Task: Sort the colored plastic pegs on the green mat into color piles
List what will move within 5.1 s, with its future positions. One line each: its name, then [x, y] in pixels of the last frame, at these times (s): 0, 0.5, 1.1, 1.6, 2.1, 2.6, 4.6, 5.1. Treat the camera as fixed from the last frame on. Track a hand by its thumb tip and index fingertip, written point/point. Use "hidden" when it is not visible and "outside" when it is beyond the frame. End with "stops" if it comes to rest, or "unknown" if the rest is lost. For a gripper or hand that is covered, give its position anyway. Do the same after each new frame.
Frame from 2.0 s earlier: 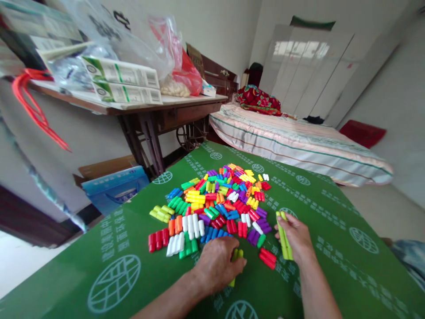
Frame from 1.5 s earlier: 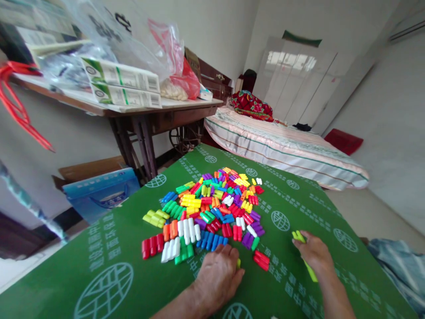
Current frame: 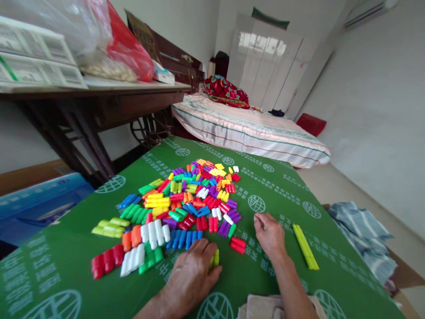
narrow lime-green peg piece: [214, 259] [214, 252] [209, 245] [210, 247] [214, 249] [221, 246] [289, 240] [289, 239]
left hand: [215, 266]/[217, 254] [219, 262]/[216, 241] [214, 253]/[211, 235] [215, 252]/[214, 234] [216, 254]/[218, 246] [215, 255]/[217, 242] [207, 246]/[208, 250] [205, 236]/[203, 245]
right hand: [258, 218]/[254, 217] [231, 240]/[228, 241] [211, 271]/[212, 231] [212, 269]/[210, 229] [222, 264]/[212, 240] [229, 256]/[219, 238] [285, 238]/[282, 228] unknown

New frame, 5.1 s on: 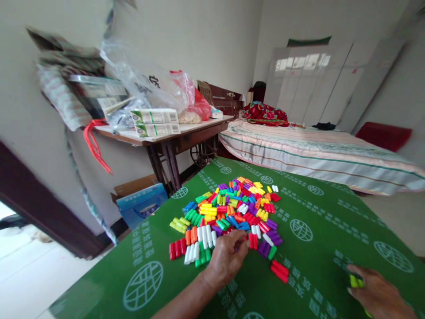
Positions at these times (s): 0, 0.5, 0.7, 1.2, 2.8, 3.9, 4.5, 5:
narrow lime-green peg piece: [352, 280] [353, 279] hidden hidden hidden [376, 285] stops
wide lime-green peg block: [180, 225] [180, 225] [180, 225] [179, 226] [298, 257] [282, 242] [285, 244] [312, 253]

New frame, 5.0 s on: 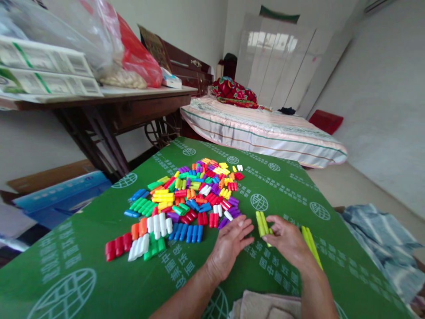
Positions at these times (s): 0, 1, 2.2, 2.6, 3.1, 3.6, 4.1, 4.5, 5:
wide lime-green peg block: [264, 226] [303, 243] [300, 243] stops
lime-green triple peg: [180, 183] [180, 183] hidden [184, 185] [190, 187] [203, 189] [235, 212] [232, 220] [199, 229]
left hand: [244, 222]/[246, 217] [255, 234]/[257, 234] [179, 185]/[179, 184] [187, 185]/[180, 183] [187, 186]/[184, 184] [203, 192]/[207, 188] [236, 217]/[235, 211] [235, 231]/[230, 220] [199, 224]/[201, 226]
right hand: [265, 236]/[263, 223] [308, 242]/[309, 239] [265, 226]/[264, 228] [264, 226]/[262, 229] [262, 224]/[260, 227] [257, 223]/[256, 225] [239, 227]/[239, 217] [237, 226]/[233, 222] [207, 236]/[203, 229]

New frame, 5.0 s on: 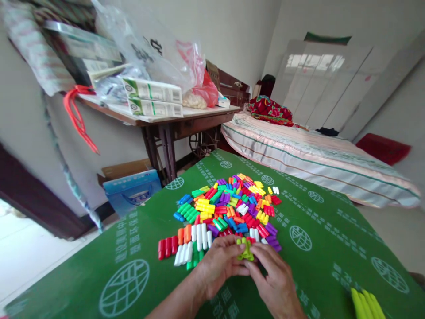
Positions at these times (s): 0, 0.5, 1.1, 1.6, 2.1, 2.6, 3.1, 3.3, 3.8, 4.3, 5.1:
lime-green triple peg: [244, 248] [208, 226] [209, 228] [213, 228] [216, 231] [228, 238] [234, 242] [234, 245] [232, 263] [229, 262] [228, 268]
lime-green triple peg: [233, 202] [233, 203] [232, 205] [232, 206] [237, 206] [239, 229] [242, 236] [238, 240] [234, 248] [231, 247] [232, 253]
left hand: [247, 244]/[246, 245] [217, 226]/[214, 225] [223, 233]/[220, 231] [226, 235]/[224, 233] [230, 236]/[226, 235] [238, 246]/[240, 242] [240, 253]/[241, 250] [241, 259]/[241, 257] [242, 263]/[241, 254] [234, 234]/[231, 241] [232, 240]/[231, 245]
right hand: [252, 259]/[248, 249] [234, 201]/[233, 203] [235, 205]/[236, 206] [233, 205]/[235, 208] [238, 203]/[239, 210] [241, 231]/[240, 236] [247, 235]/[244, 226] [242, 238]/[234, 241] [237, 243]/[230, 246] [224, 277]/[233, 228] [222, 278]/[229, 237]

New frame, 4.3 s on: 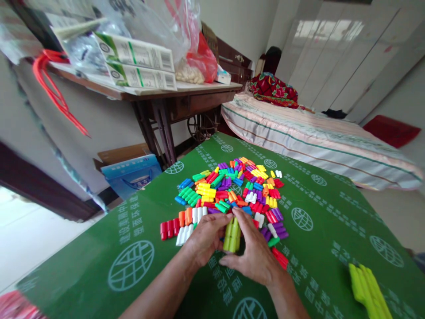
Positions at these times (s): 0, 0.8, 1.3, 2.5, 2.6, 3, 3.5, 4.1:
lime-green triple peg: [231, 244] [231, 250] [236, 239] [245, 228] [246, 229] [248, 227] [257, 222] [263, 245]
lime-green triple peg: [233, 229] [233, 235] [239, 224] [247, 215] [248, 215] [251, 214] [259, 209] [265, 230]
small lime-green peg piece: [205, 173] [205, 173] [205, 173] hidden hidden [209, 172] [217, 174] [241, 229]
left hand: [236, 216]/[232, 223] [234, 222]/[233, 226] [238, 221]/[238, 230] unknown
right hand: [227, 256]/[234, 211] [224, 257]/[231, 219] [229, 243]/[239, 211] [242, 232]/[246, 207] [242, 232]/[247, 206] [243, 232]/[250, 204] [251, 225]/[260, 199] [256, 251]/[266, 218]

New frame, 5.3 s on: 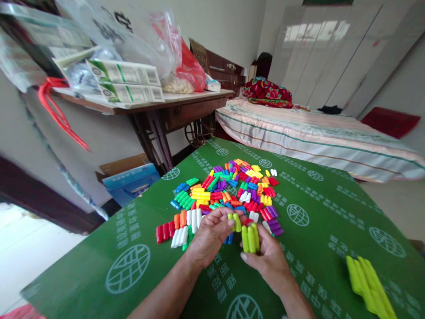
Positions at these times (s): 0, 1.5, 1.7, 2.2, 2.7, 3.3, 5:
lime-green triple peg: [250, 245] [249, 247] [249, 248] [250, 243] [250, 242] [280, 228] hidden
lime-green triple peg: [250, 232] [247, 235] [247, 236] [249, 231] [249, 230] [279, 218] hidden
small lime-green peg piece: [234, 222] [244, 223] [245, 224] [247, 219] [248, 218] [281, 207] hidden
left hand: [236, 221]/[233, 216] [246, 227]/[243, 220] [248, 230]/[248, 221] [244, 222]/[249, 223] [245, 224]/[248, 228] [249, 226]/[250, 225] [209, 182]/[209, 186]
right hand: [243, 255]/[243, 227] [241, 259]/[239, 230] [243, 259]/[240, 228] [242, 254]/[240, 224] [241, 249]/[246, 220] [277, 229]/[285, 210] [335, 264]/[335, 258]

